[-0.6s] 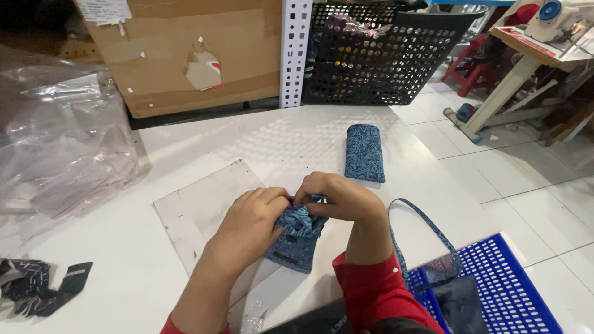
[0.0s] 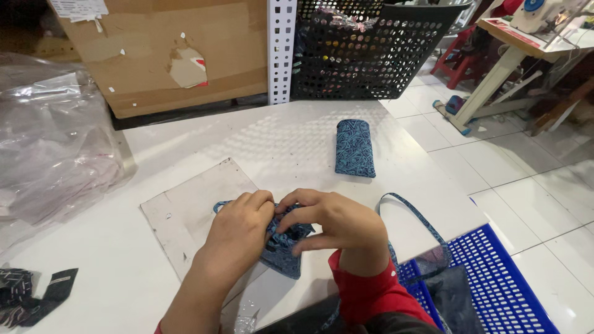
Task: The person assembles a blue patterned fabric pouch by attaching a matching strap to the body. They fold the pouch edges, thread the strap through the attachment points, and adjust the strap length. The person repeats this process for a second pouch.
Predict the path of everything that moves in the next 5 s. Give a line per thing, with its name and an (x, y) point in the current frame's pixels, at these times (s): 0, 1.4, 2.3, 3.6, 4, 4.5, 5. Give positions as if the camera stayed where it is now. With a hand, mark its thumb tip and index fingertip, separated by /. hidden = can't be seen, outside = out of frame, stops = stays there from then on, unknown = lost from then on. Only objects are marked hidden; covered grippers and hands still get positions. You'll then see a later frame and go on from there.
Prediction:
blue patterned fabric pouch: (283, 243) (274, 249) (281, 245) (284, 243) (278, 242) (275, 221) (283, 216)
left hand: (268, 224)/(271, 212) (278, 238)/(276, 219) (294, 246)/(281, 232) (293, 245)/(291, 217) (299, 242)/(276, 245) (295, 262)/(288, 232) (304, 248)/(289, 226)
right hand: (298, 254)/(284, 231) (297, 237)/(284, 228) (302, 229)/(287, 218) (291, 198)/(284, 193) (285, 197)/(279, 192) (288, 189)/(283, 186) (293, 180)/(286, 175)

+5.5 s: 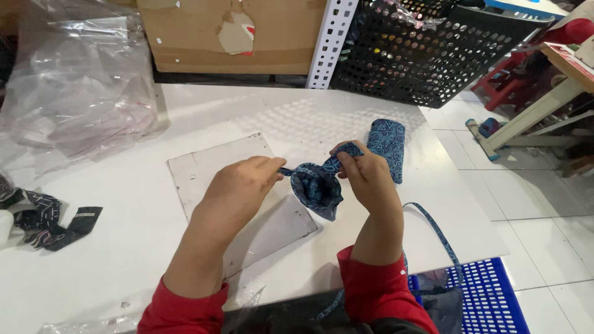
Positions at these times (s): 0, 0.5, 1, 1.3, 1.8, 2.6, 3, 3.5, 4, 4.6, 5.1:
blue patterned fabric pouch: (318, 188) (347, 155) (318, 159) (322, 175) (338, 149) (362, 146) (401, 143) (365, 152) (355, 153) (384, 121) (375, 114)
left hand: (282, 179)/(283, 164) (326, 202)/(332, 193) (319, 184)/(320, 167) (327, 215)/(320, 189) (321, 186)/(321, 169) (346, 225)/(352, 174) (344, 230)/(346, 183) (345, 227)/(351, 181) (335, 217)/(341, 177) (327, 197)/(328, 176) (339, 199)/(341, 168)
right hand: (342, 151)/(336, 151) (350, 149)/(340, 149) (325, 195)/(334, 141) (333, 202)/(334, 156) (389, 166)/(452, 140) (380, 161)/(351, 117) (434, 148)/(391, 108) (390, 162)/(352, 118) (381, 174)/(345, 118) (375, 144)/(369, 122) (378, 129)/(361, 114)

